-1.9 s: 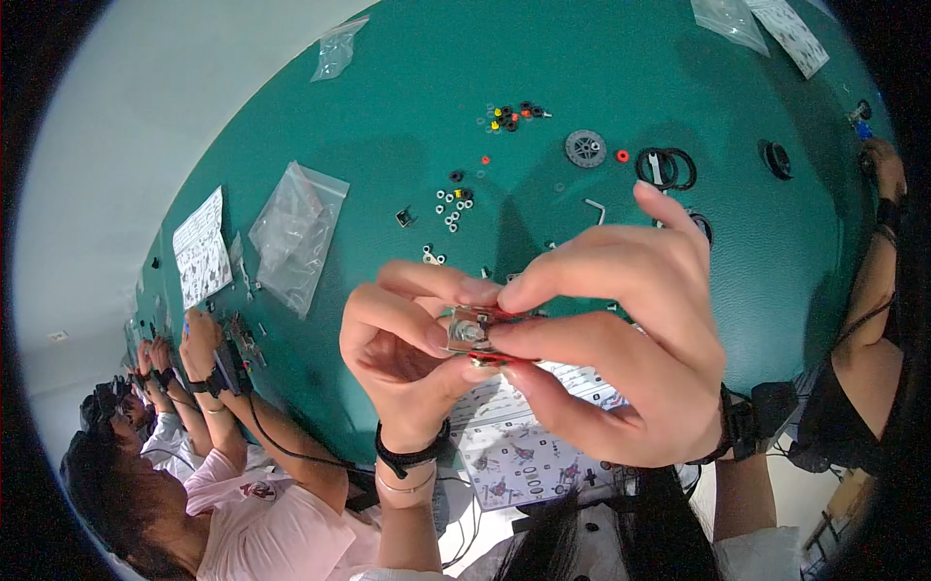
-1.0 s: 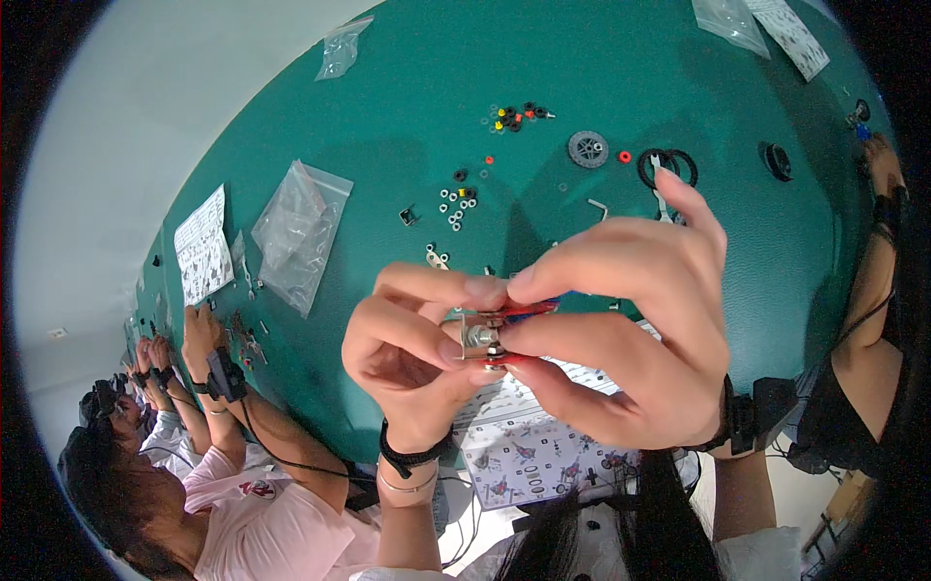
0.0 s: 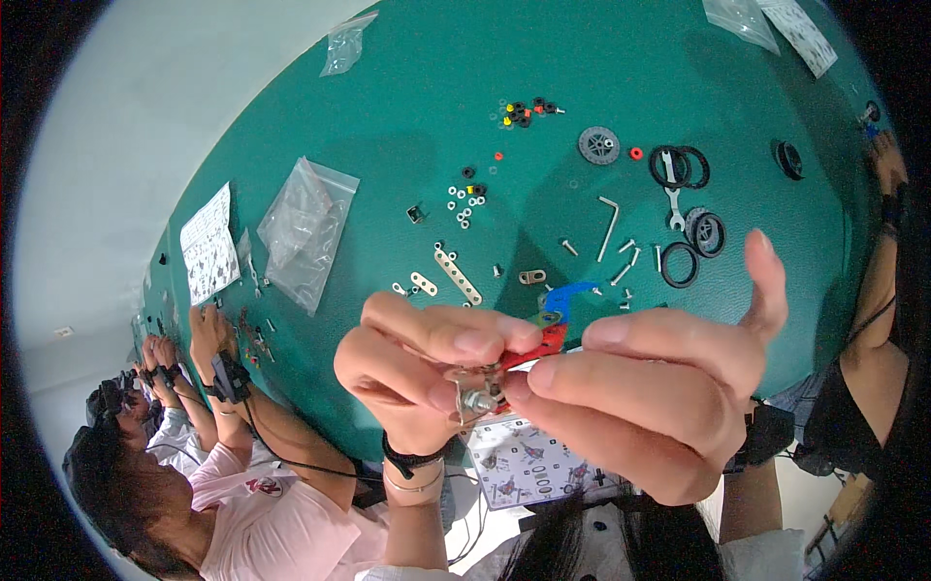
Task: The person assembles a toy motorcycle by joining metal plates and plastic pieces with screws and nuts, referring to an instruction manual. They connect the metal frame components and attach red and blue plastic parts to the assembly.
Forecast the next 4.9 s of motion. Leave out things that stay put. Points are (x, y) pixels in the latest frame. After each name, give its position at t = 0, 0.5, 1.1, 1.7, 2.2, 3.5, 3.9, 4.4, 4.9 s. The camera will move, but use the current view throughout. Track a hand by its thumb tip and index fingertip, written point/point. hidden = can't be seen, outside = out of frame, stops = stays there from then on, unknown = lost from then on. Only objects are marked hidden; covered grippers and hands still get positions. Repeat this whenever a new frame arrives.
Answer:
red and blue metal toy motorcycle frame assembly: (524, 354) (508, 353) (524, 348) (568, 361) (587, 354) (518, 305) (520, 275) (528, 274) (505, 260)
left hand: (482, 410)/(431, 401) (492, 406)/(432, 389) (496, 412)/(436, 394) (478, 439)/(452, 415) (486, 444)/(493, 428) (543, 352)/(477, 297) (521, 316)/(465, 271) (523, 320)/(493, 290) (492, 325)/(504, 310)
right hand: (532, 384)/(519, 399) (551, 387)/(525, 390) (538, 392)/(517, 396) (535, 398)/(536, 427) (554, 391)/(555, 426) (562, 335)/(546, 311) (568, 327)/(543, 314) (568, 320)/(570, 301) (549, 313)/(559, 288)

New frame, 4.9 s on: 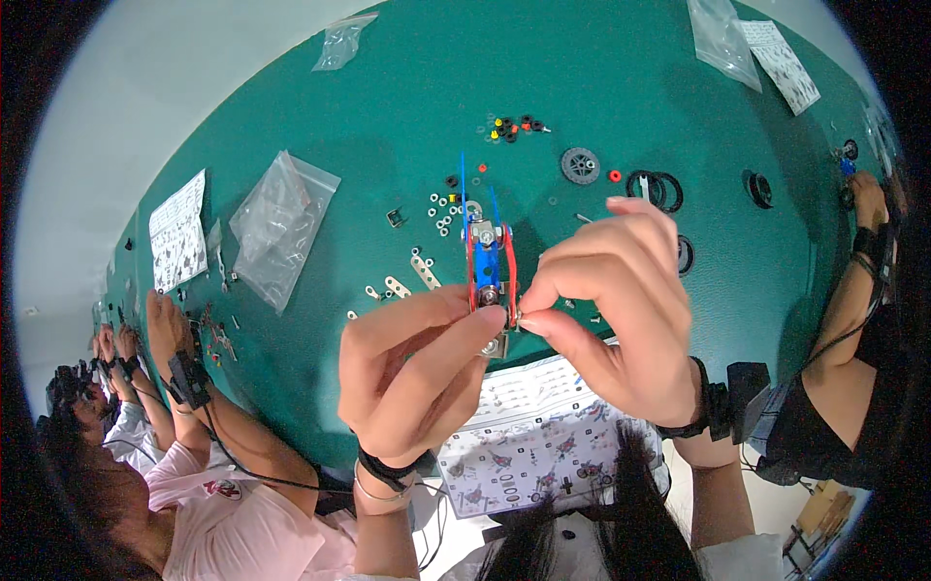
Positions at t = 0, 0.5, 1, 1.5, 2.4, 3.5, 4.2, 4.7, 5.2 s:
red and blue metal toy motorcycle frame assembly: (489, 264) (510, 281) (492, 256) (482, 257) (477, 246) (490, 237) (487, 241) (494, 234) (484, 248)
left hand: (470, 329)/(488, 311) (481, 340)/(489, 311) (465, 339)/(493, 335) (470, 318)/(480, 288) (469, 310)/(478, 286) (471, 294)/(488, 273) (476, 301)/(477, 273) (457, 304)/(474, 290) (475, 302)/(472, 276)
right hand: (527, 318)/(540, 294) (533, 330)/(547, 316) (510, 348)/(516, 316) (525, 307)/(532, 282) (525, 295)/(533, 273) (527, 286)/(534, 269) (523, 290)/(538, 277) (512, 306)/(512, 291) (535, 295)/(538, 277)

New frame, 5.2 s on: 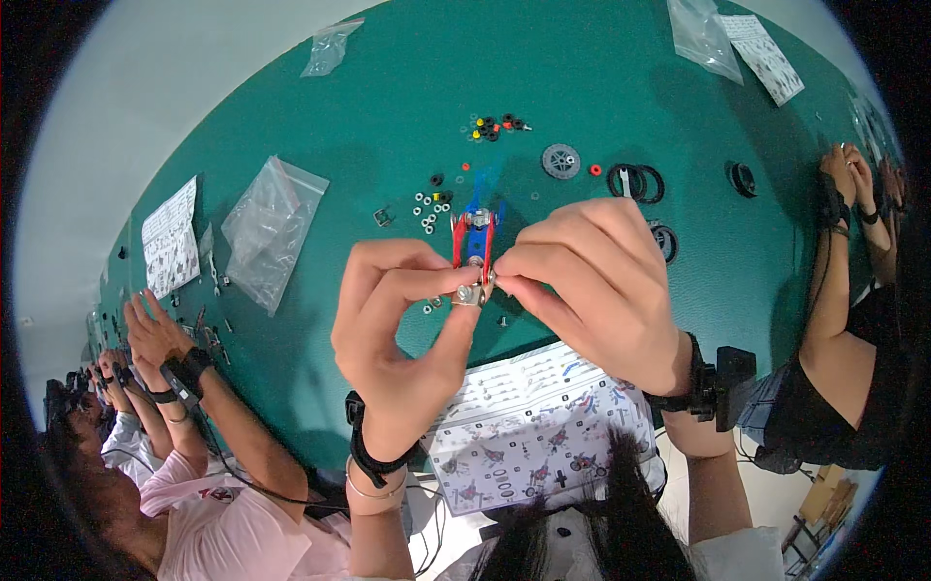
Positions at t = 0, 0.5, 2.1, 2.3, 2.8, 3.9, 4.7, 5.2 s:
red and blue metal toy motorcycle frame assembly: (476, 241) (480, 240) (480, 242) (484, 240) (483, 233) (483, 229) (490, 229) (491, 221)
left hand: (468, 295)/(464, 267) (464, 284)/(473, 259) (462, 309)/(472, 293) (464, 310)/(477, 291) (462, 300)/(471, 293) (471, 280)/(470, 268) (471, 284)/(473, 281) (478, 287)/(471, 286)
right hand: (527, 285)/(529, 266) (521, 284)/(523, 261) (522, 299)/(525, 279) (532, 306)/(526, 276) (500, 309)/(500, 298) (509, 264)/(510, 255) (515, 273)/(524, 254) (513, 275)/(517, 263)

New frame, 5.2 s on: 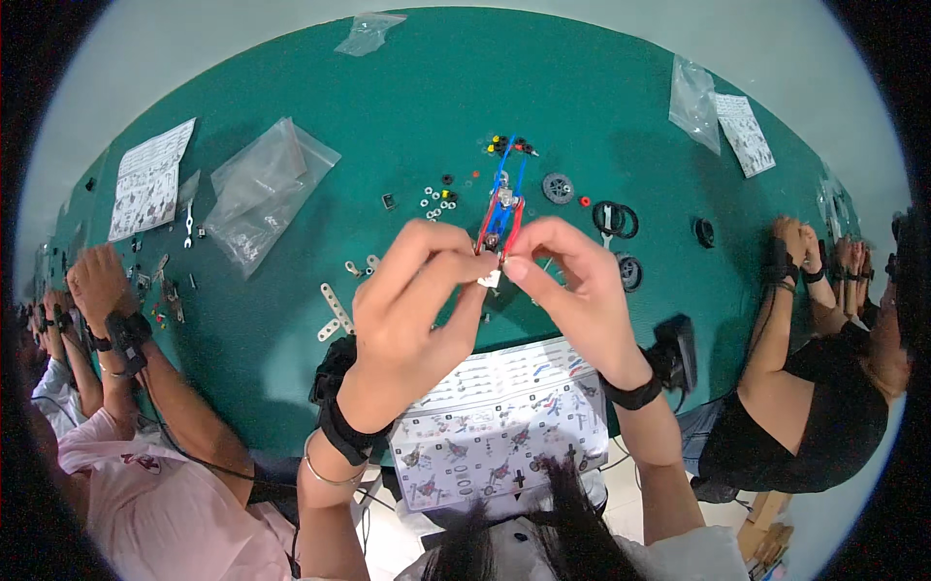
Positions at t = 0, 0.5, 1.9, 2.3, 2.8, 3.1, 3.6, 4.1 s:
red and blue metal toy motorcycle frame assembly: (500, 216) (491, 233) (552, 275) (563, 290) (555, 299) (564, 294) (576, 295) (563, 295)
left hand: (476, 273)/(478, 267) (468, 280)/(477, 264) (493, 334)/(495, 340) (499, 363)/(502, 363) (493, 361)/(492, 371) (495, 353)/(512, 346) (515, 352)/(534, 316) (520, 347)/(509, 328)
right hand: (508, 268)/(511, 260) (515, 270)/(524, 255) (554, 342)/(539, 317) (559, 339)/(536, 315) (546, 349)/(526, 328) (550, 359)/(527, 335) (552, 351)/(543, 310) (525, 358)/(547, 319)

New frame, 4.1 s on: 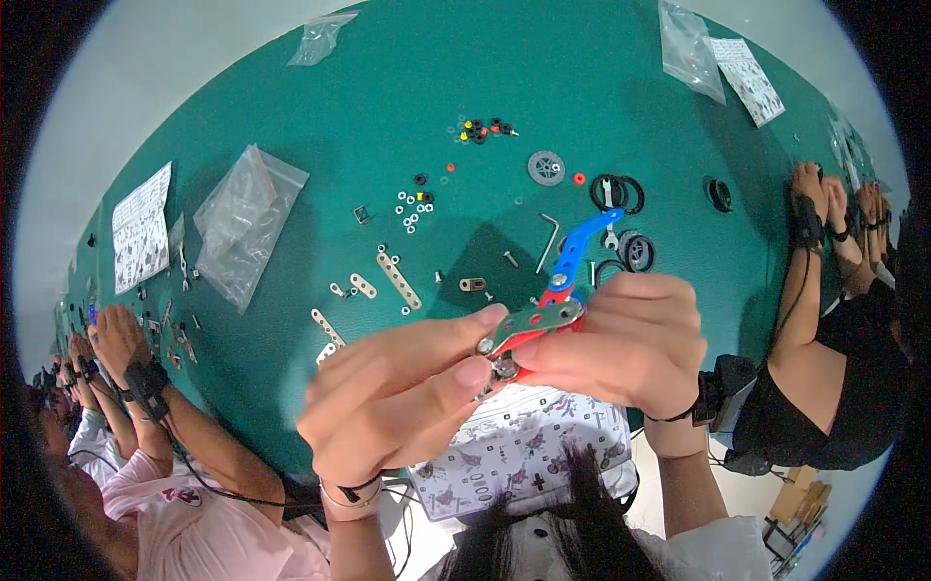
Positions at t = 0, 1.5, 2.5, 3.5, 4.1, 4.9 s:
red and blue metal toy motorcycle frame assembly: (548, 308) (530, 301) (513, 292) (524, 312) (523, 300) (526, 307)
left hand: (501, 374)/(478, 364) (484, 362)/(475, 360) (475, 337)/(483, 325) (470, 363)/(473, 376) (472, 351)/(483, 346) (487, 366)/(458, 363)
right hand: (514, 378)/(528, 342) (524, 371)/(507, 340) (506, 336)/(511, 318) (511, 380)/(505, 354) (523, 362)/(497, 337) (518, 362)/(502, 343)

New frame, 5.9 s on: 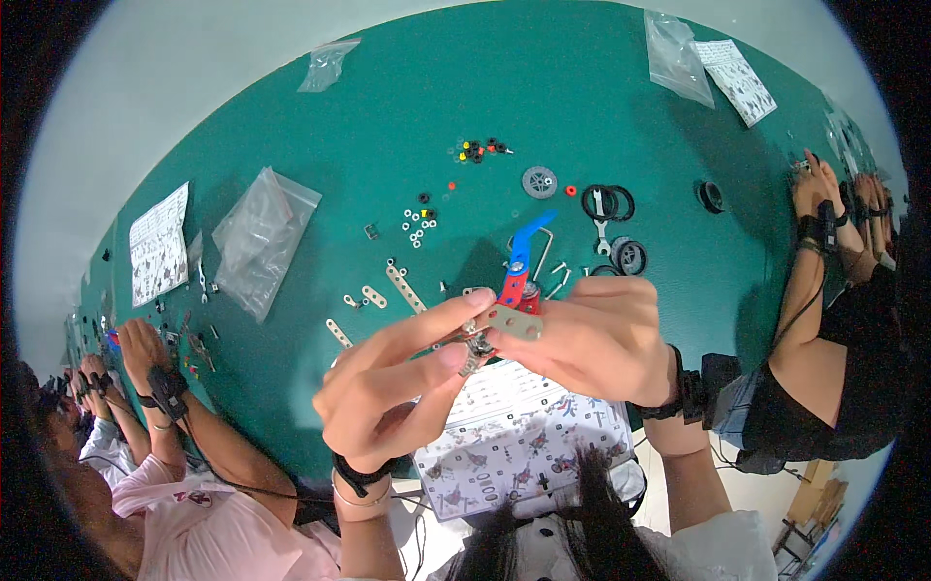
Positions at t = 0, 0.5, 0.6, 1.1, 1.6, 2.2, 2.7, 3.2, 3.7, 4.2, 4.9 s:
red and blue metal toy motorcycle frame assembly: (512, 299) (516, 302) (510, 305) (516, 314) (499, 347) (511, 374) (513, 375) (518, 372) (512, 377) (515, 376) (500, 379)
left hand: (479, 351)/(449, 347) (481, 357)/(452, 356) (481, 361)/(448, 357) (490, 364)/(461, 348) (488, 379)/(454, 338) (486, 405)/(452, 370) (486, 403)/(466, 382) (487, 401)/(469, 375) (483, 408)/(463, 376) (474, 406)/(462, 382) (476, 391)/(473, 370)
right hand: (513, 354)/(496, 334) (539, 352)/(502, 337) (534, 357)/(497, 345) (525, 368)/(505, 354) (533, 364)/(514, 346) (536, 385)/(515, 396) (517, 383)/(508, 405) (526, 383)/(512, 399) (516, 391)/(502, 412) (514, 403)/(510, 403) (503, 412)/(507, 402)

